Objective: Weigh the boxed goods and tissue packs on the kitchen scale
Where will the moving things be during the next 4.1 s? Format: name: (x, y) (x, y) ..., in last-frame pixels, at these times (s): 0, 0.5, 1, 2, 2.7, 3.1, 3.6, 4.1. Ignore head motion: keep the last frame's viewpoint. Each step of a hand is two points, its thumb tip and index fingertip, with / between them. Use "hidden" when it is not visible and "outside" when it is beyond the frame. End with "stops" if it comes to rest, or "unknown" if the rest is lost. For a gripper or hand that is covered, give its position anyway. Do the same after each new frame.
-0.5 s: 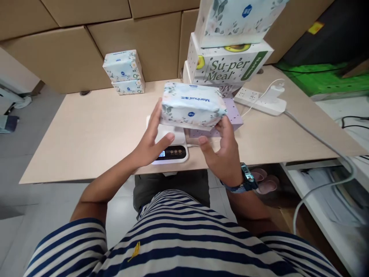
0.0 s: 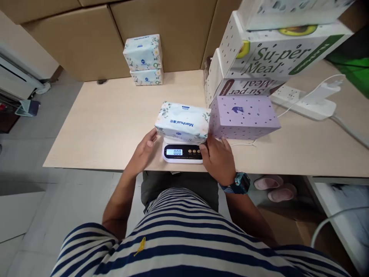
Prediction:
left hand: (153, 141)/(160, 126) (159, 146)/(164, 127) (163, 147)/(164, 128) (155, 144)/(159, 130) (159, 142)/(158, 126) (160, 142)/(159, 126) (160, 142)/(158, 126) (153, 133)/(150, 120)
right hand: (200, 147)/(202, 134) (204, 138)/(201, 133) (204, 138)/(205, 131) (205, 139)/(208, 127) (195, 150)/(219, 121) (195, 152)/(217, 118) (195, 153)/(215, 120) (206, 146)/(212, 120)

